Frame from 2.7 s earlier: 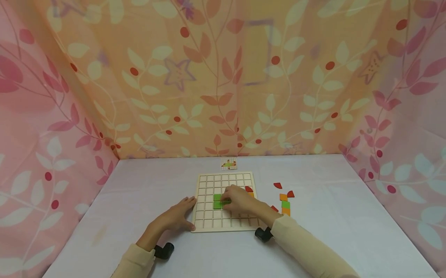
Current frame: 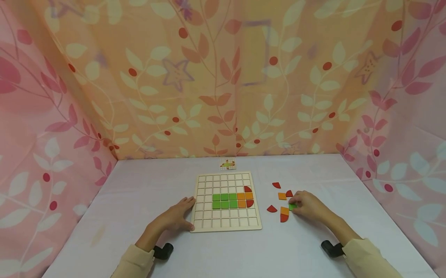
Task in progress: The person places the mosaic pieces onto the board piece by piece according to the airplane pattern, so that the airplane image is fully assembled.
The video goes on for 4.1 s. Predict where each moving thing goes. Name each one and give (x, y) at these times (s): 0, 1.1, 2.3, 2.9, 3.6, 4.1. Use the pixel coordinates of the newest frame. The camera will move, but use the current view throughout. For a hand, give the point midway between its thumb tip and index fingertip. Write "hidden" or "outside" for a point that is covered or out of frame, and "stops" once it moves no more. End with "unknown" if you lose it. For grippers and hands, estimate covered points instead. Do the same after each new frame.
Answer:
green square tile: (292, 206) (292, 206) (269, 198) (242, 193) (217, 197) (208, 203)
right hand: (290, 211) (289, 210) (267, 200) (239, 195) (215, 201) (205, 206)

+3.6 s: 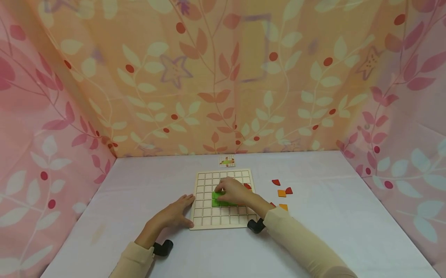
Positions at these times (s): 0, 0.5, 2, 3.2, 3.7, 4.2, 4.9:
green square tile: (217, 195) (208, 201) stops
right hand: (214, 198) (205, 204) (204, 206) (253, 185) (268, 185) (278, 186) (288, 194)

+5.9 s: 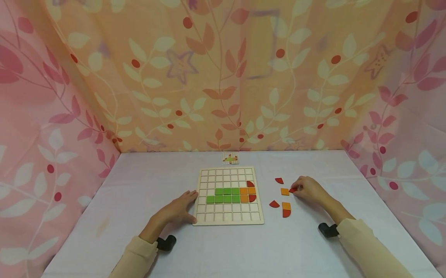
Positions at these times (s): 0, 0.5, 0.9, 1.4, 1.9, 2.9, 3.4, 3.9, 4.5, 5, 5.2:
red quarter-circle tile: (293, 190) (293, 189) (293, 190) (287, 186) (275, 183) (244, 181) (229, 183) (218, 186) (210, 191) stops
right hand: (293, 193) (292, 193) (293, 192) (286, 188) (274, 185) (242, 183) (228, 186) (216, 188) (209, 194) stops

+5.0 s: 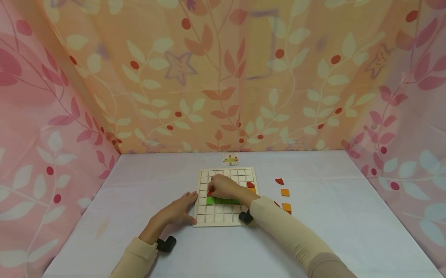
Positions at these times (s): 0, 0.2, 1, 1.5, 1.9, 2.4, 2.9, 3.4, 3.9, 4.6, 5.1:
red quarter-circle tile: (277, 204) (277, 204) (277, 204) (277, 204) (277, 204) (277, 204) (272, 204) (275, 197) stops
right hand: (208, 195) (209, 195) (211, 190) (226, 186) (241, 185) (259, 196) (269, 207) (271, 202) stops

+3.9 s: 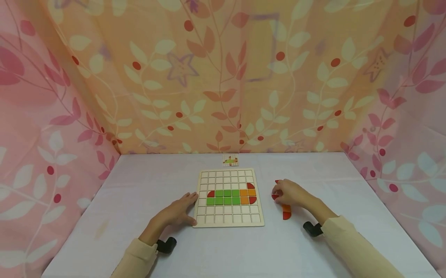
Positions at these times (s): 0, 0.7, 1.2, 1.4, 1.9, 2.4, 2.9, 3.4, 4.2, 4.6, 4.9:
red quarter-circle tile: (275, 197) (274, 196) (274, 197) (274, 198) (272, 196) (266, 192) (253, 189) (240, 189) (219, 192) (208, 196) (203, 199)
right hand: (273, 201) (271, 201) (273, 201) (273, 202) (270, 200) (263, 196) (252, 193) (239, 192) (217, 195) (206, 198) (201, 201)

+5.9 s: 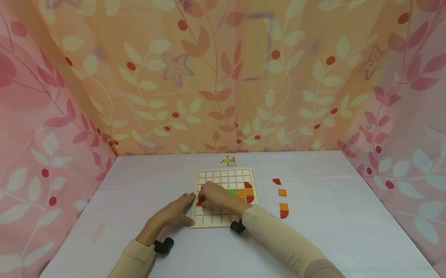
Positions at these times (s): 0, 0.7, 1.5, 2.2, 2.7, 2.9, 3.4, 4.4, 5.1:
right hand: (199, 204) (199, 204) (220, 192) (249, 187) (262, 187) (267, 187) (277, 192) (281, 195) (281, 195)

